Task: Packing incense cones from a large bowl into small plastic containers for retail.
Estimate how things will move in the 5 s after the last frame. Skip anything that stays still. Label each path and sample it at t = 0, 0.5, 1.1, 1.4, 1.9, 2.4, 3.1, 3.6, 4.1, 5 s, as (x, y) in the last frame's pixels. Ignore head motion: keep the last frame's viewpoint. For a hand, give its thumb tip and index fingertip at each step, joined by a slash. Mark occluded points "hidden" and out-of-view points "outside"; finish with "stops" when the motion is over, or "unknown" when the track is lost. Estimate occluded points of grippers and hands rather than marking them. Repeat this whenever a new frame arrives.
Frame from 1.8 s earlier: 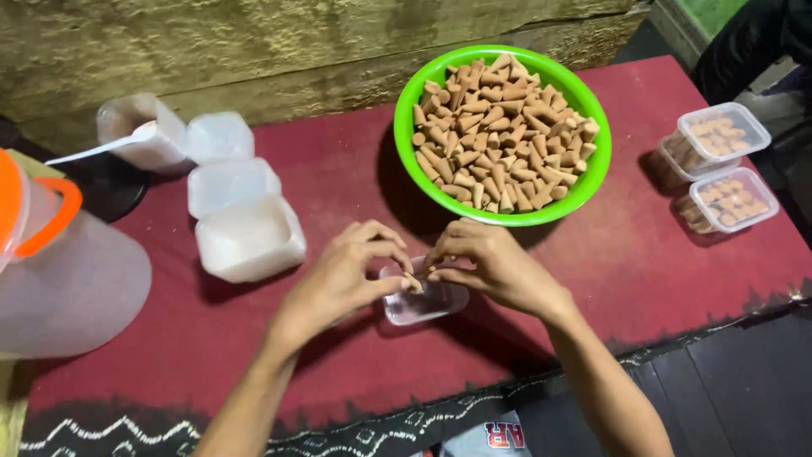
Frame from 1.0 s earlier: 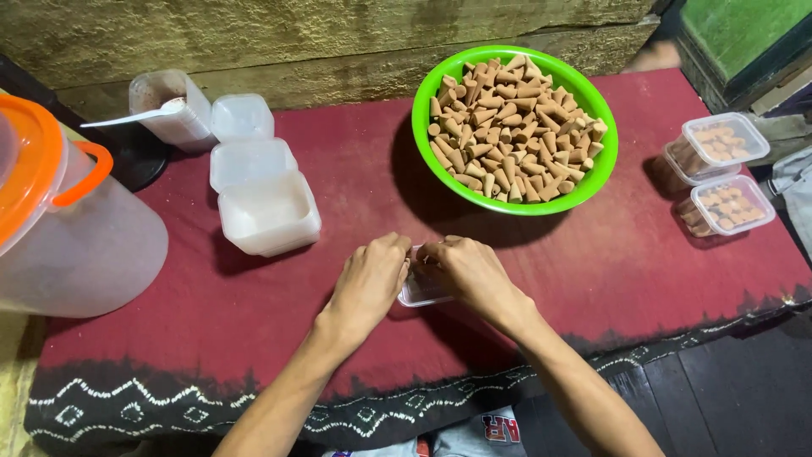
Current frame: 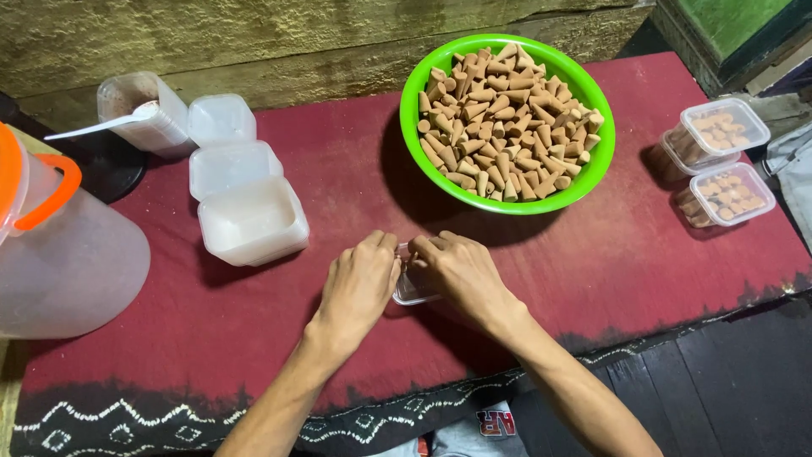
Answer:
tan incense cone: hidden hidden hidden hidden hidden hidden hidden hidden (536, 178) (597, 98)
left hand: (396, 261)/(390, 256) (394, 260)/(393, 254) (395, 258)/(389, 253) (394, 203)/(388, 195) (418, 123)/(421, 114) (430, 141)/(425, 139) (435, 144)/(426, 144) (436, 149)/(425, 143) (442, 151)/(427, 140) (545, 160)/(538, 148)
right hand: (418, 265)/(424, 258) (415, 263)/(421, 254) (425, 261)/(432, 255) (469, 198)/(472, 190) (453, 143)/(458, 136) (562, 107)/(560, 105) (498, 159)/(510, 150) (516, 147)/(522, 126) (538, 182)/(546, 183) (601, 105)/(613, 89)

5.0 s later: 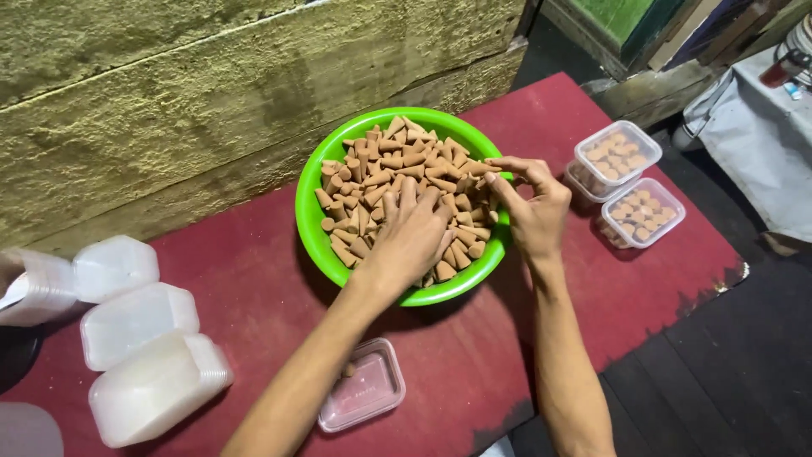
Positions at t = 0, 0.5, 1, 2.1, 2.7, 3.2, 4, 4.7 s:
tan incense cone: hidden hidden (393, 288) hidden (358, 363) stops
tan incense cone: (483, 169) (498, 173) (471, 217) hidden (372, 356) stops
tan incense cone: hidden hidden hidden hidden hidden hidden (490, 230) (409, 354)
left hand: (453, 236)/(443, 225) (457, 252)/(455, 235) (393, 301)/(392, 272) (355, 372)/(349, 372) (338, 372)/(336, 361) (368, 293)/(364, 286) (454, 262)/(453, 242) (319, 384)/(327, 360)
right hand: (490, 175)/(496, 159) (488, 180)/(502, 150) (455, 227)/(462, 216) (373, 361)/(385, 372) (389, 354)/(397, 362) (479, 243)/(481, 231) (488, 241)/(492, 225) (412, 363)/(405, 349)

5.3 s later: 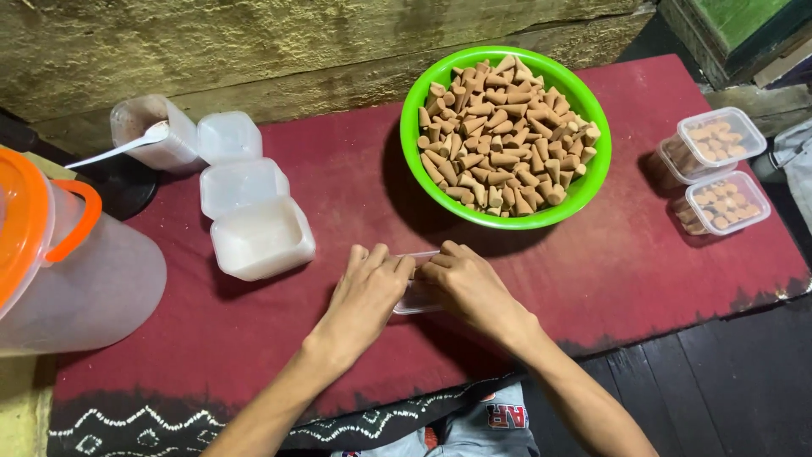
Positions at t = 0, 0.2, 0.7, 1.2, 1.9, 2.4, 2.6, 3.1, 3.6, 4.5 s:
tan incense cone: hidden hidden hidden hidden hidden (545, 176) (572, 121) (583, 106) (571, 102) (562, 109)
left hand: (395, 284)/(406, 273) (399, 285)/(405, 277) (402, 288)/(401, 280) (395, 286)/(392, 281) (413, 235)/(411, 228) (456, 175)/(455, 167) (451, 161)/(451, 156) (434, 141)/(432, 136) (426, 132)/(434, 120) (447, 164)/(447, 138)
right hand: (428, 285)/(431, 286) (422, 287)/(425, 284) (420, 289)/(423, 284) (418, 289)/(424, 283) (534, 195)/(543, 192) (542, 189)/(536, 165) (569, 135)/(557, 101) (590, 113)/(571, 95) (572, 105)/(561, 86) (569, 110)/(554, 91)

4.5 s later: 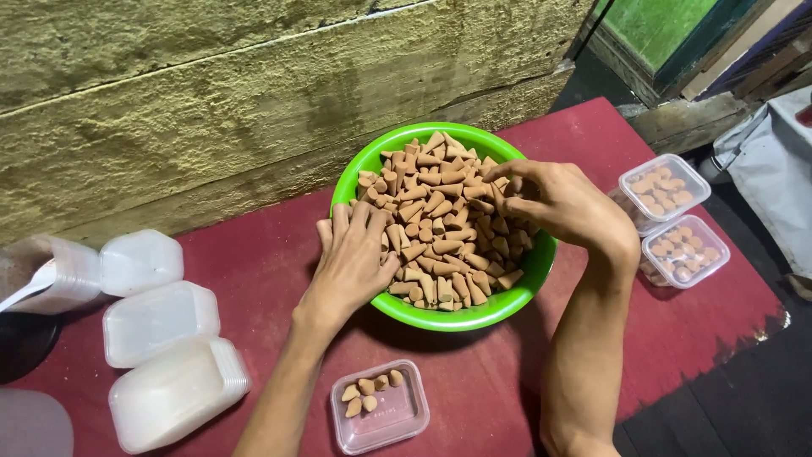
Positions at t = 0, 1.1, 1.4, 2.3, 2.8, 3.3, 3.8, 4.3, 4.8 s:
tan incense cone: hidden (401, 250) (403, 248) (379, 408) hidden hidden hidden (376, 391) (383, 399)
tan incense cone: (499, 198) (493, 204) (484, 213) (396, 389) hidden hidden hidden (396, 386) (397, 395)
left hand: (390, 260)/(385, 232) (397, 263)/(404, 244) (400, 266)/(405, 235) (378, 435)/(377, 436) (382, 415)/(383, 409) (383, 419)/(382, 408) (382, 423)/(377, 413) (369, 423)/(366, 418) (362, 370)/(362, 351)
right hand: (505, 201)/(487, 178) (493, 213)/(492, 203) (491, 221)/(488, 208) (417, 430)/(413, 425) (412, 404)/(409, 398) (411, 408)/(405, 396) (413, 409)/(403, 399) (407, 422)/(404, 412) (470, 345)/(470, 326)

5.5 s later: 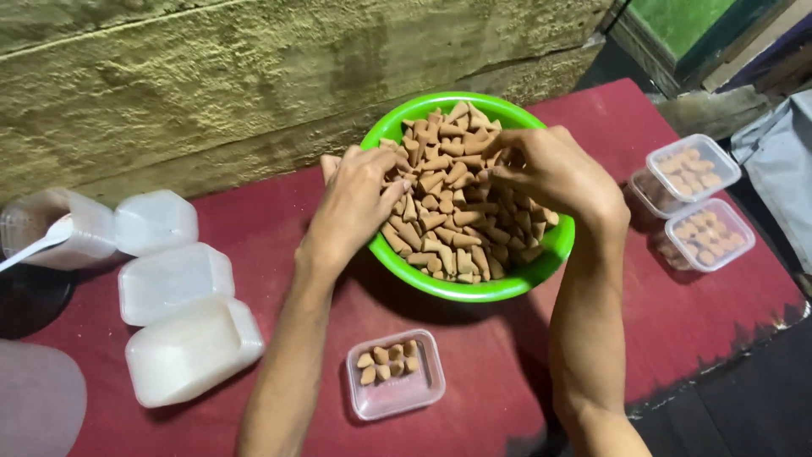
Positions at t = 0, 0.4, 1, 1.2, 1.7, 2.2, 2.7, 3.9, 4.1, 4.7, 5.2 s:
tan incense cone: hidden hidden hidden hidden hidden (418, 141) (409, 179) (360, 383) (370, 396) hidden hidden
tan incense cone: hidden hidden hidden hidden hidden hidden (477, 168) (405, 378) (405, 377) hidden hidden
left hand: (405, 187)/(408, 175) (406, 175)/(406, 158) (393, 157)/(410, 126) (411, 142)/(422, 125) (421, 151)/(430, 123) (418, 146)/(428, 130) (416, 195)/(415, 162) (351, 407)/(358, 389) (363, 418)/(366, 404) (372, 395)/(371, 397) (374, 390)/(369, 390)
right hand: (490, 171)/(484, 161) (475, 150)/(470, 131) (479, 159)/(469, 139) (486, 162)/(476, 136) (493, 161)/(482, 139) (501, 164)/(501, 158) (483, 176)/(466, 145) (406, 401)/(402, 391) (404, 411)/(401, 409) (386, 396)/(395, 391) (381, 397)/(393, 390)

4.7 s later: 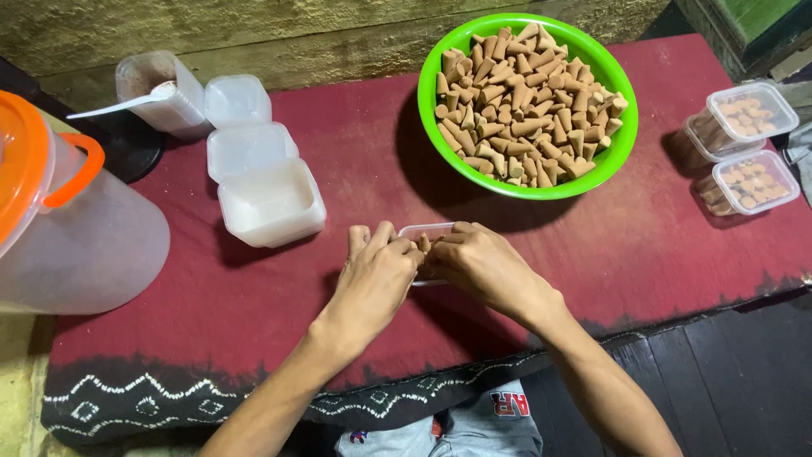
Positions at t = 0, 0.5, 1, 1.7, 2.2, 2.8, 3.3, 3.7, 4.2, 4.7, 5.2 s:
tan incense cone: hidden hidden hidden hidden hidden hidden hidden hidden (478, 43) (508, 54) (448, 236)
tan incense cone: hidden hidden hidden hidden hidden hidden hidden hidden hidden (623, 74) (491, 236)
left hand: (418, 270)/(416, 273) (419, 269)/(414, 269) (411, 260)/(406, 254) (408, 242)/(404, 234) (475, 95)/(477, 80) (471, 78)/(499, 63) (472, 67)/(477, 52) (465, 49)/(475, 29) (474, 59)/(480, 36) (513, 74)/(517, 40) (441, 244)/(453, 227)
right hand: (431, 272)/(439, 268) (426, 273)/(437, 268) (427, 272)/(435, 268) (481, 245)/(487, 243) (561, 74)/(573, 66) (512, 90)/(514, 81) (525, 77)/(521, 68) (526, 79)/(521, 66) (519, 82)/(524, 79) (658, 43)/(640, 53) (507, 234)/(499, 224)

